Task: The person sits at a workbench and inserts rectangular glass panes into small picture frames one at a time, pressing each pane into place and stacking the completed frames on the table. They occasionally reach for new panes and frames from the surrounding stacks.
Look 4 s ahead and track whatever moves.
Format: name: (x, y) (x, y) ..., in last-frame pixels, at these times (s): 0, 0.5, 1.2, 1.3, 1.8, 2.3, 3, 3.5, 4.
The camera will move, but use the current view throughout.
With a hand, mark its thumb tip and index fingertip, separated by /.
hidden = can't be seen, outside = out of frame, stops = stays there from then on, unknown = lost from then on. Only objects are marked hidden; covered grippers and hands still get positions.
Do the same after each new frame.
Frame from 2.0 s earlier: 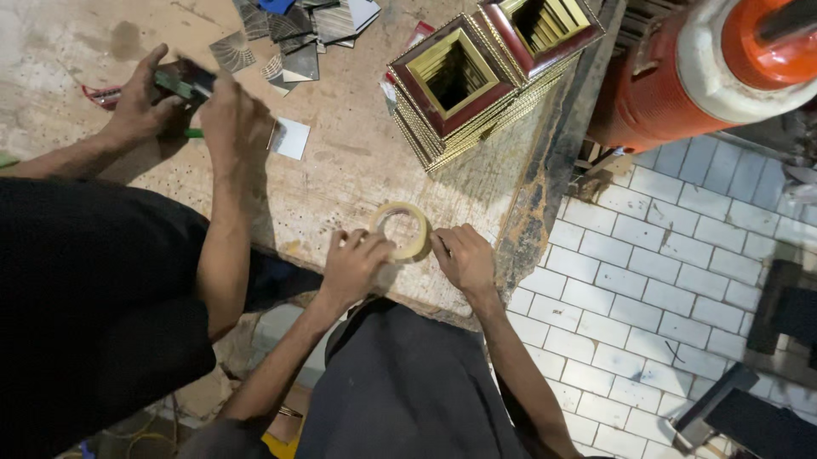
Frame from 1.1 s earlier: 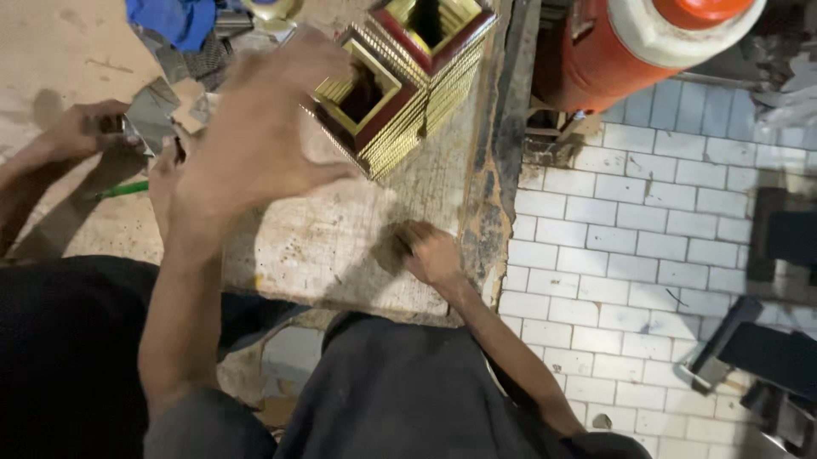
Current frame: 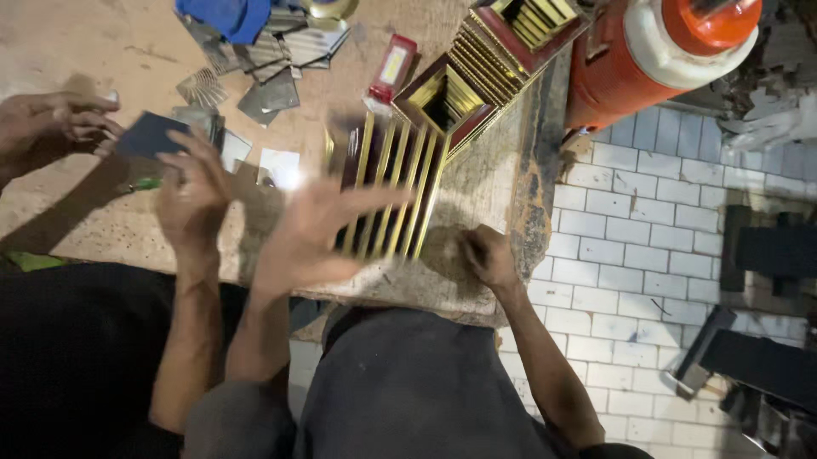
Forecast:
stack of small picture frames: (383, 185) (411, 253) (425, 229) (425, 228) (427, 245) (452, 271) stops
small gray-backed picture frame: hidden hidden hidden hidden (427, 245) (424, 248) (424, 248) (437, 256) (437, 261)
left hand: (396, 266)/(407, 193) (385, 287)/(402, 210) (407, 234)/(393, 189) (407, 233)/(393, 189) (395, 247)/(386, 240) (272, 80)/(288, 73) (416, 259)/(415, 253) (432, 301)/(419, 233) (445, 302)/(424, 243)
right hand: (454, 233)/(455, 228) (411, 282)/(398, 232) (429, 253)/(441, 198) (430, 253)/(442, 199) (448, 253)/(459, 235) (497, 249)/(492, 241) (459, 269)/(462, 244) (458, 270)/(464, 252) (460, 273)/(464, 259)

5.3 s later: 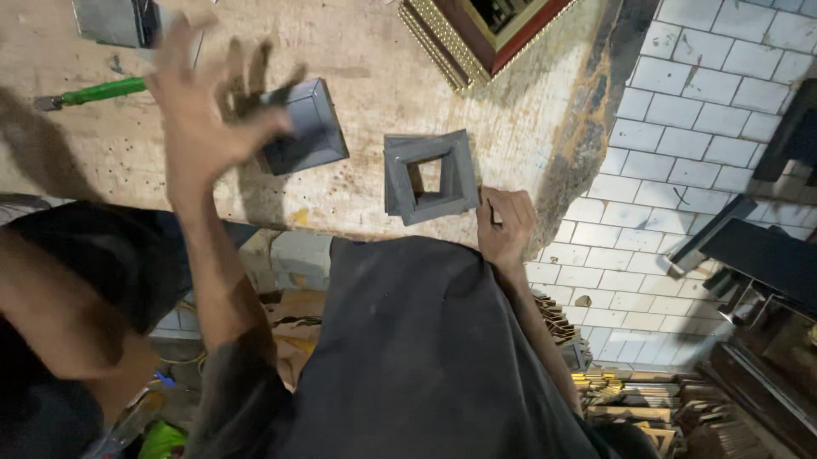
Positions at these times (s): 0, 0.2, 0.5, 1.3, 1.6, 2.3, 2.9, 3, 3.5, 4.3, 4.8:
small gray-backed picture frame: (430, 176) (430, 176) (430, 176) (430, 176) (430, 176) (425, 181) (418, 187) (418, 187) (421, 171) (282, 136) (282, 130)
dark rectangular glass pane: hidden hidden hidden (327, 141) (422, 189) (423, 183) (416, 189) (416, 189) (420, 175) (283, 136) (281, 130)
dark rectangular glass pane: hidden hidden hidden hidden (374, 215) (378, 194) (343, 199) (384, 199) (535, 198) (487, 213) (438, 212)
right hand: (484, 200)/(485, 192) (482, 193)/(483, 186) (484, 188)/(485, 181) (434, 201)/(443, 170) (443, 190)/(446, 175) (441, 164)/(448, 147) (393, 258)/(422, 186) (384, 270)/(393, 210) (493, 194)/(559, 165) (439, 217)/(506, 165) (389, 265)/(405, 197)

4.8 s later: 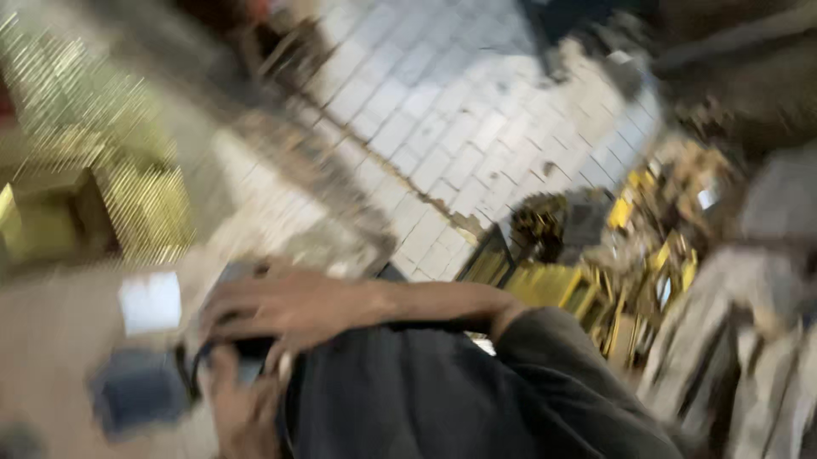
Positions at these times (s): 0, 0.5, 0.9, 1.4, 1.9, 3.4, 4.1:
small gray-backed picture frame: (226, 309) (226, 309) (226, 309) (226, 309) (226, 309) (207, 322) (124, 386)
dark rectangular glass pane: hidden (229, 343) (235, 339) (226, 311) (226, 308) (207, 322) (126, 387)
dark rectangular glass pane: (264, 298) (238, 340) (236, 345) hidden hidden (287, 250) (282, 246)
left hand: (274, 364)/(248, 334) (243, 318)/(234, 292) (236, 335)/(229, 305) (253, 346)/(208, 326) (252, 345)/(222, 328) (258, 331)/(199, 320) (175, 370)/(116, 406)
right hand: (263, 374)/(203, 331) (288, 323)/(233, 296) (286, 319)/(229, 298) (274, 309)/(226, 288) (265, 291)/(226, 292) (294, 278)/(254, 227) (290, 276)/(249, 223)

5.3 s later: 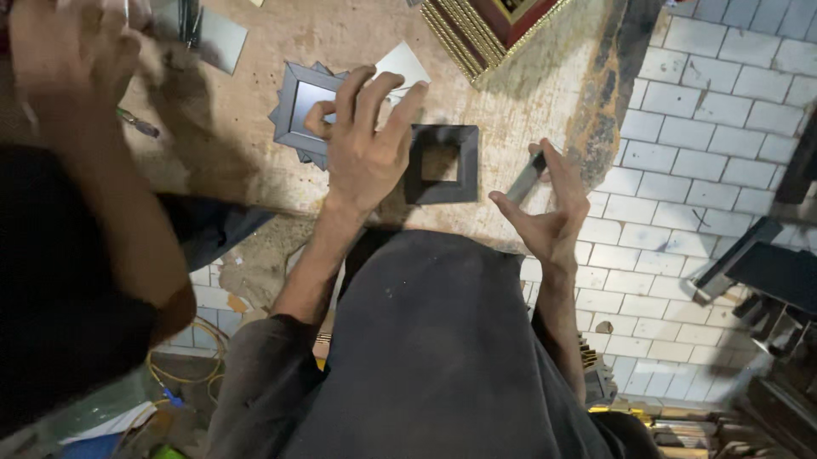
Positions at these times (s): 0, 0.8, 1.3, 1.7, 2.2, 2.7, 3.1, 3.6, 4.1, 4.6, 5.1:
small gray-backed picture frame: hidden outside (422, 47) (432, 135) (411, 146) stops
dark rectangular glass pane: hidden hidden hidden hidden hidden (414, 151) (423, 154) (426, 153) (430, 168) (438, 162) (421, 157)
dark rectangular glass pane: (526, 180) (530, 172) (527, 156) (523, 153) (516, 154) (412, 153) (419, 157) hidden hidden hidden hidden
left hand: (401, 114)/(421, 86) outside (383, 88)/(368, 71) (410, 155)/(399, 137) (402, 159)/(392, 142) (408, 146)/(436, 134) (399, 143)/(438, 118) (401, 143)/(436, 124) (397, 149)/(440, 139) (396, 184)/(378, 151) (386, 181)/(391, 141)
right hand: (494, 194)/(544, 139) (499, 186)/(547, 134) (497, 174)/(541, 118) (495, 173)/(538, 114) (487, 174)/(529, 116) (417, 187)/(409, 119) (428, 190)/(436, 120) (433, 187)/(441, 124) (440, 195)/(447, 142) (449, 188)/(462, 138) (434, 183)/(434, 147)

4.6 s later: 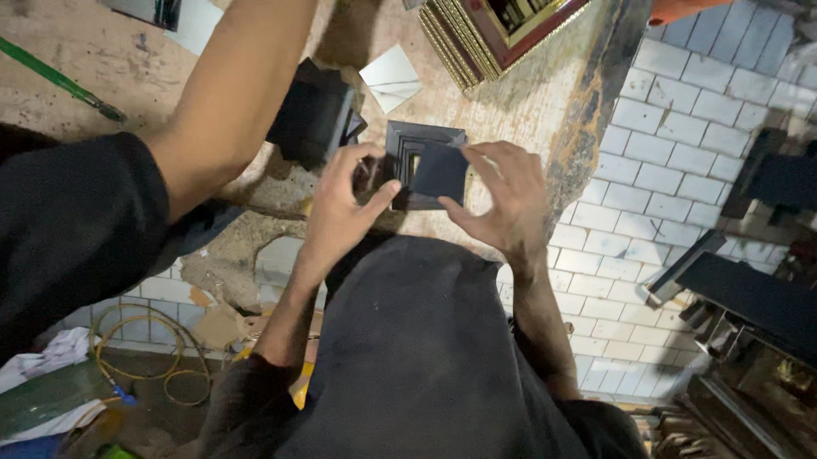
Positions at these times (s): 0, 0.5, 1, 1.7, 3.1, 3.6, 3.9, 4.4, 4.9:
small gray-backed picture frame: (425, 166) (425, 166) (425, 166) (409, 157) (322, 104) (330, 106) (324, 101) (315, 96) (316, 95)
dark rectangular glass pane: (439, 171) (420, 164) (427, 155) (411, 152) (323, 105) (331, 106) (323, 103) (316, 96) (314, 98)
left hand: (395, 190)/(378, 156) (383, 185)/(392, 146) (405, 183)/(413, 152) (456, 194)/(443, 125) (371, 133)/(308, 76) (358, 160)/(341, 78) (356, 155)/(340, 79) (377, 149)/(369, 101) (359, 140)/(355, 100)
right hand: (447, 197)/(466, 150) (431, 190)/(434, 155) (437, 171)/(431, 147) (485, 184)/(478, 181) (548, 175)/(546, 167) stops

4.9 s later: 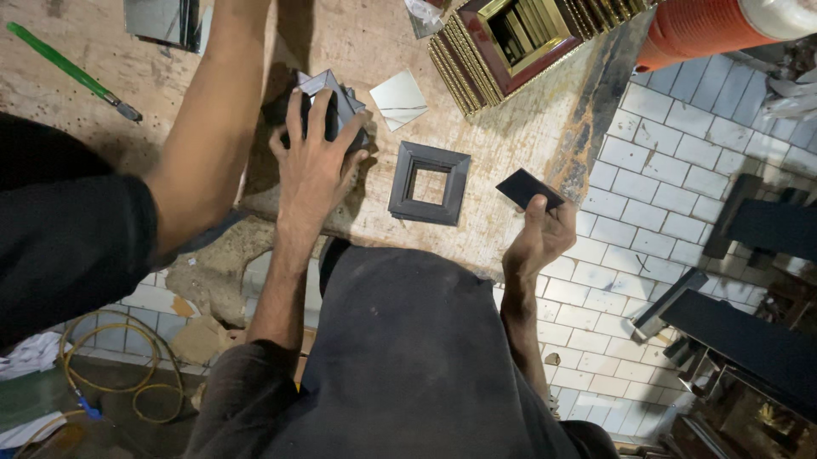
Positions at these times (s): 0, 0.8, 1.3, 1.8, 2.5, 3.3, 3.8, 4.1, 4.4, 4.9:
larger gray-backed picture frame: (520, 32) (517, 30) (428, 123) (459, 164) (448, 169) (359, 135) (328, 139) (323, 128) stops
dark rectangular glass pane: (529, 191) (525, 203) (533, 199) (459, 177) (447, 170) (357, 134) (328, 140) (321, 129) (321, 122) (321, 122)
left hand: (365, 156)/(365, 119) (480, 65)/(515, 39) (397, 116)/(420, 134) (424, 153)/(442, 149) (437, 158)/(437, 148) (338, 163)/(329, 140) (307, 163)/(287, 138) (292, 151)/(269, 126) (344, 171)/(333, 149) (415, 118)/(425, 59)
right hand: (540, 196)/(535, 193) (535, 210)/(535, 199) (540, 222)/(564, 187) (482, 199)/(499, 180) (466, 197)/(512, 164) (481, 185)/(487, 164) (487, 193)/(489, 175) (486, 191)/(488, 174) (480, 196)/(484, 177) (490, 199)/(493, 185)

